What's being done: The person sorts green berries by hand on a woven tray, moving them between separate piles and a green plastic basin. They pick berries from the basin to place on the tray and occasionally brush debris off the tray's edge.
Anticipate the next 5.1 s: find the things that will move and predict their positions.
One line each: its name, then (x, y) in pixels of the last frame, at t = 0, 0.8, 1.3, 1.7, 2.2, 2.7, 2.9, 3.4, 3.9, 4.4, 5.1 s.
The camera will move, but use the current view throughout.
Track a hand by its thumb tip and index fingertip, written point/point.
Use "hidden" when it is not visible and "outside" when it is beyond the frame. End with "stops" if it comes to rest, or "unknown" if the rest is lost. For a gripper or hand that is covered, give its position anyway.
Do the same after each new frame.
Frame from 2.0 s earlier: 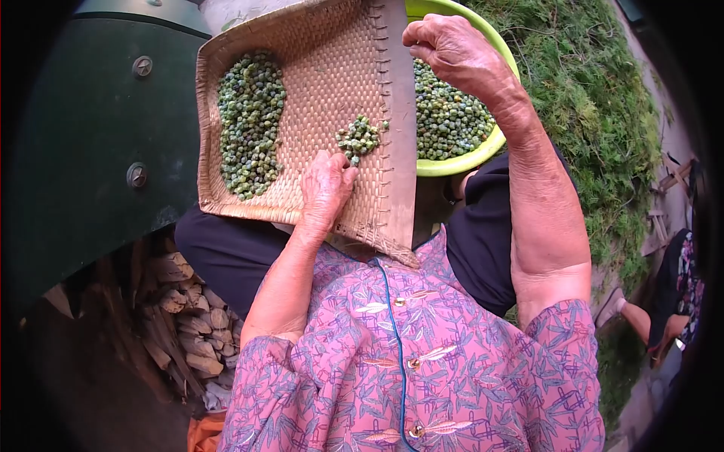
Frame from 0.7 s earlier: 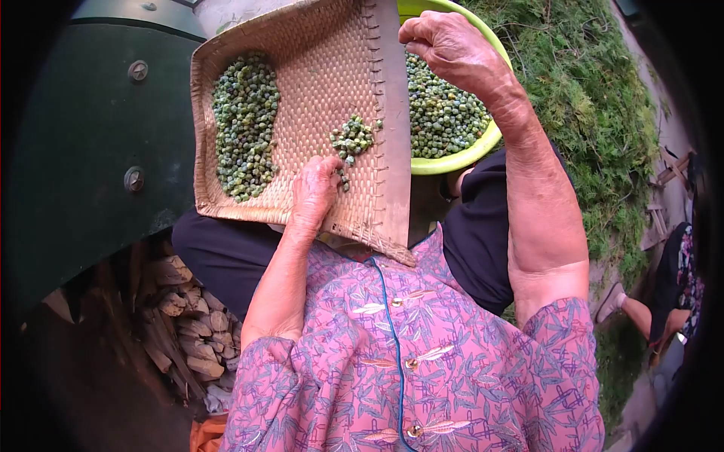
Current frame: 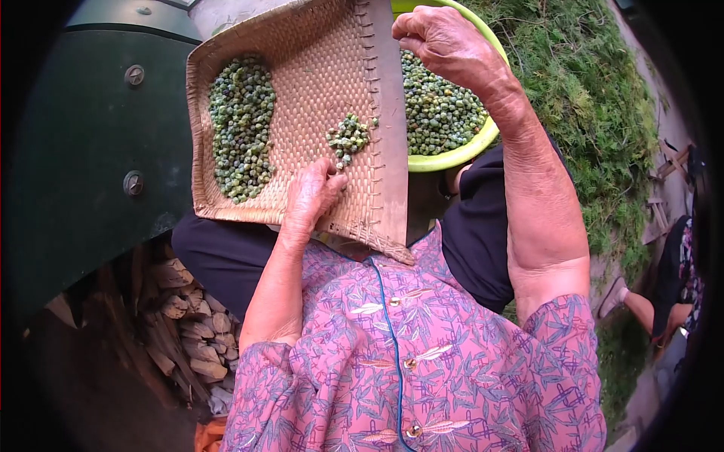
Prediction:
small bunch of green berries: (348, 138) (350, 134) (349, 134) (349, 134) (348, 137) (349, 135) (349, 135) (351, 134) (350, 135) (351, 137) (355, 123)
left hand: (340, 177)/(332, 173) (347, 157)/(344, 156) (348, 157)/(337, 154) (344, 160)/(335, 160) (332, 163)/(330, 154) (338, 152)/(334, 149) (359, 120)/(364, 114) (331, 146)/(326, 127) (328, 148)/(330, 127) (335, 155)/(331, 140) (374, 143)/(374, 135)

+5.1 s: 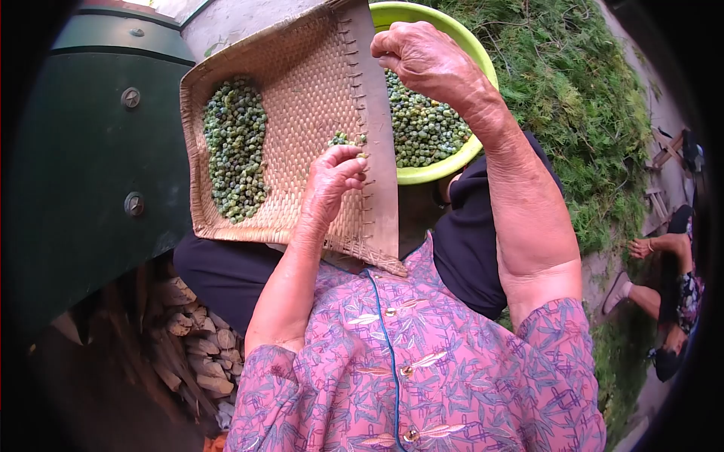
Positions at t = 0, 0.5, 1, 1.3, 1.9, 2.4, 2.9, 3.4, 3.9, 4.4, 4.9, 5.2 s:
small bunch of green berries: (343, 141) (343, 143) (342, 151) (342, 153) (341, 142) (343, 149) (357, 142) (347, 152) (363, 164) (345, 159) (352, 167) (349, 160)
left hand: (362, 160)/(361, 151) (364, 165)/(364, 152) (339, 170)/(330, 153) (341, 177)/(334, 165) (355, 159)/(353, 147) (346, 173)/(339, 168) (360, 144)/(354, 126) (349, 179)/(347, 167) (352, 134)/(349, 129) (328, 153)/(322, 145) (353, 126)/(355, 117) (335, 144)/(330, 135)

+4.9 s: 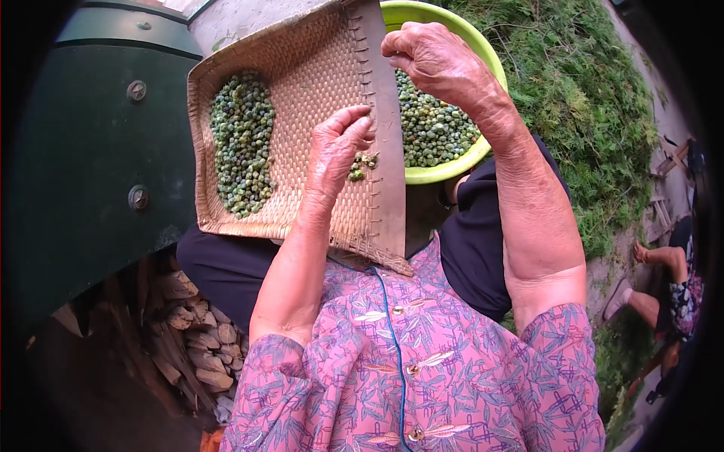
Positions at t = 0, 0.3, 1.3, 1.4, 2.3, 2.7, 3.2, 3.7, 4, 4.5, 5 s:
small bunch of green berries: (361, 165) (357, 158) (364, 161) (365, 163) (378, 161) (367, 163) stops
left hand: (363, 124)/(365, 115) (343, 141)/(339, 132) (350, 142)/(354, 131) (354, 143)/(356, 135) (372, 145)/(368, 139) (361, 147)/(358, 144) (346, 153)/(348, 141) (362, 159)/(359, 151) (348, 147)/(350, 145) (374, 158)/(368, 153) (384, 150)/(377, 149)

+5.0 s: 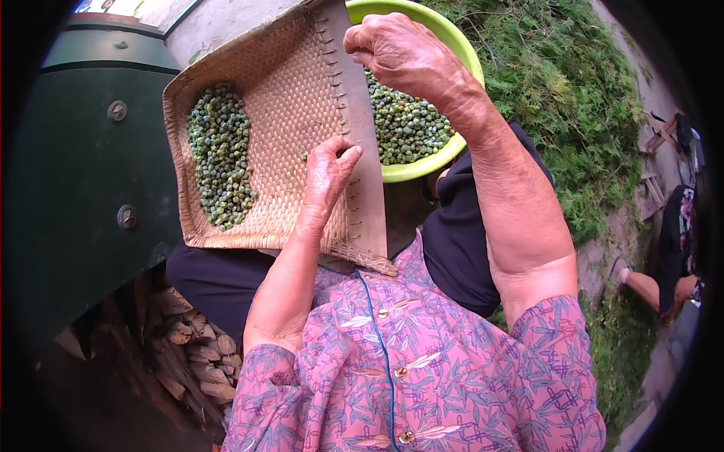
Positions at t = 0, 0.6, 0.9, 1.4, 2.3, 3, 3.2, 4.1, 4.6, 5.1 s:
few green berries: hidden hidden hidden hidden hidden (313, 154) (309, 152) (307, 170) (339, 156) (374, 142)
left hand: (358, 151)/(351, 150) (310, 142)/(311, 135) (304, 160)/(301, 152) (311, 166)/(311, 158) (320, 154)/(326, 145) (309, 155)/(311, 145) (293, 144)/(302, 137) (310, 152)/(312, 145) (327, 161)/(328, 155) (359, 143)/(362, 137)

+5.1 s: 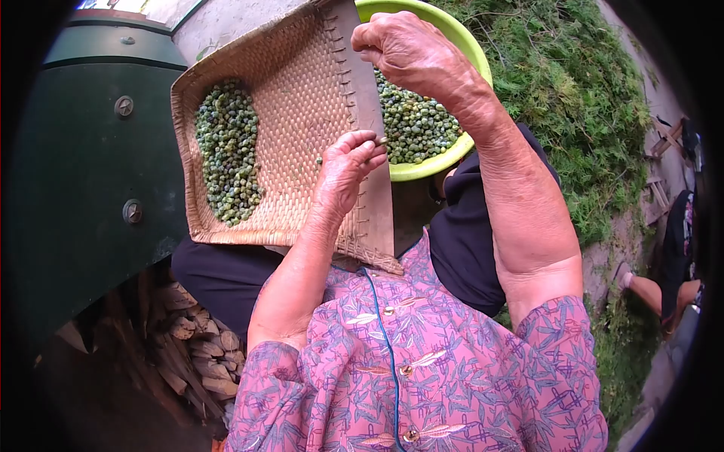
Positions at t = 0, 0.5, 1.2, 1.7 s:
left hand: (368, 141)/(371, 135) (329, 148)/(331, 137) (318, 163)/(318, 154) (326, 160)/(324, 153)

